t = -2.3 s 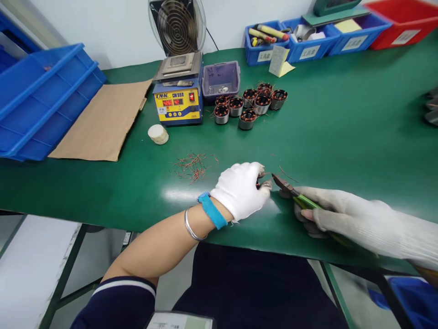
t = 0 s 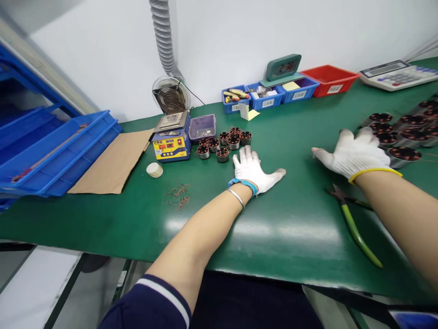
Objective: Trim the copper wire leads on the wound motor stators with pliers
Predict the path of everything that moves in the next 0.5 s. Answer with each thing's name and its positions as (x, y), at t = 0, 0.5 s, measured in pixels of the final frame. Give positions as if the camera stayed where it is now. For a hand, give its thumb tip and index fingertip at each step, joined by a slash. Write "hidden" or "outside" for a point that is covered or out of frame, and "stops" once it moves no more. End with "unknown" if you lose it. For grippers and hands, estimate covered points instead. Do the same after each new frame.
left hand: (285, 169)/(253, 151) (274, 186)/(248, 162)
right hand: (314, 141)/(344, 135) (288, 156)/(305, 149)

